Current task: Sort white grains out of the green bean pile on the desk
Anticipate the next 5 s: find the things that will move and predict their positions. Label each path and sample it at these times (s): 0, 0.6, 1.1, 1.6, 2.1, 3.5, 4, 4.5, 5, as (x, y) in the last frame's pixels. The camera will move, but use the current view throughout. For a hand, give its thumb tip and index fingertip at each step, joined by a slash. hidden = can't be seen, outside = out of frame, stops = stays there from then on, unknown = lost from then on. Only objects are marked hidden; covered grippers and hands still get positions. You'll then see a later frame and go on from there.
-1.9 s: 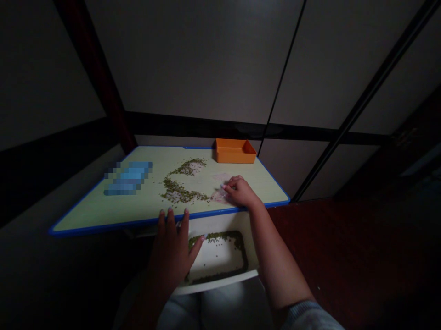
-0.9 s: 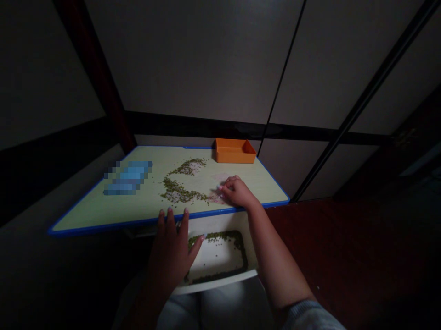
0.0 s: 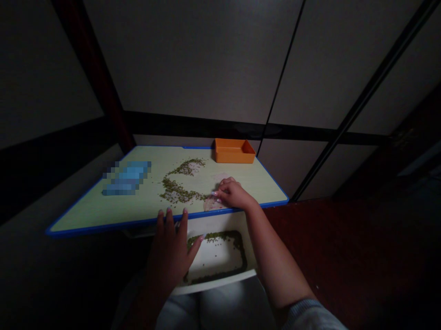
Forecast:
translucent pink plastic scraper: (212, 202) (214, 195) (213, 199) (206, 199) (200, 199) (213, 194) (218, 193) (224, 190) (224, 187)
right hand: (213, 195)/(219, 200) (217, 188)/(221, 196) (214, 190)/(219, 198) (208, 192)/(213, 199) (200, 190)/(204, 197) (215, 186)/(218, 193) (221, 187)/(223, 194) (228, 184)/(230, 191) (230, 180)/(231, 188)

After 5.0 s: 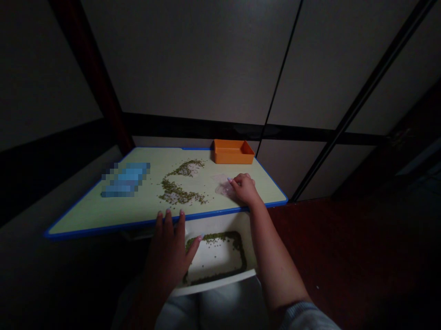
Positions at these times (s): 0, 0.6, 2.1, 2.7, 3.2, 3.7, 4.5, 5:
translucent pink plastic scraper: (224, 188) (222, 189) (218, 192) (218, 196) (216, 199) (216, 202) (219, 193) (220, 190)
right hand: (230, 180)/(231, 189) (227, 182)/(229, 191) (221, 186)/(224, 194) (220, 188)/(224, 196) (218, 190)/(221, 198) (215, 193)/(222, 202) (222, 187)/(225, 194) (225, 182)/(227, 191)

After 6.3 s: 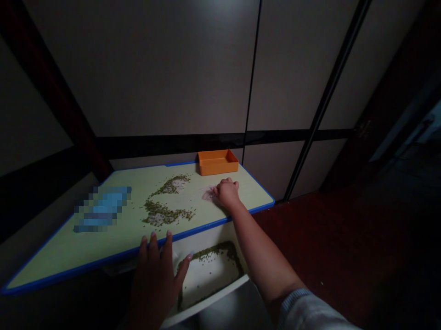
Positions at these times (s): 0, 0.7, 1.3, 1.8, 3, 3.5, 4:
translucent pink plastic scraper: (210, 193) (211, 189) (211, 194) (209, 197) hidden hidden (181, 180)

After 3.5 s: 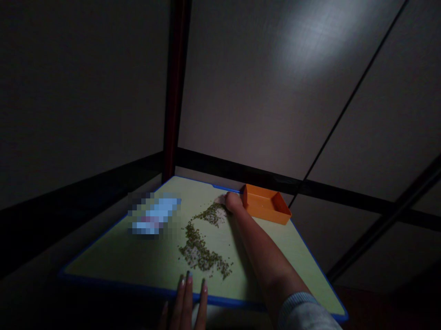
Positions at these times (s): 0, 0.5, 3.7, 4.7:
translucent pink plastic scraper: hidden (224, 206) hidden (244, 234)

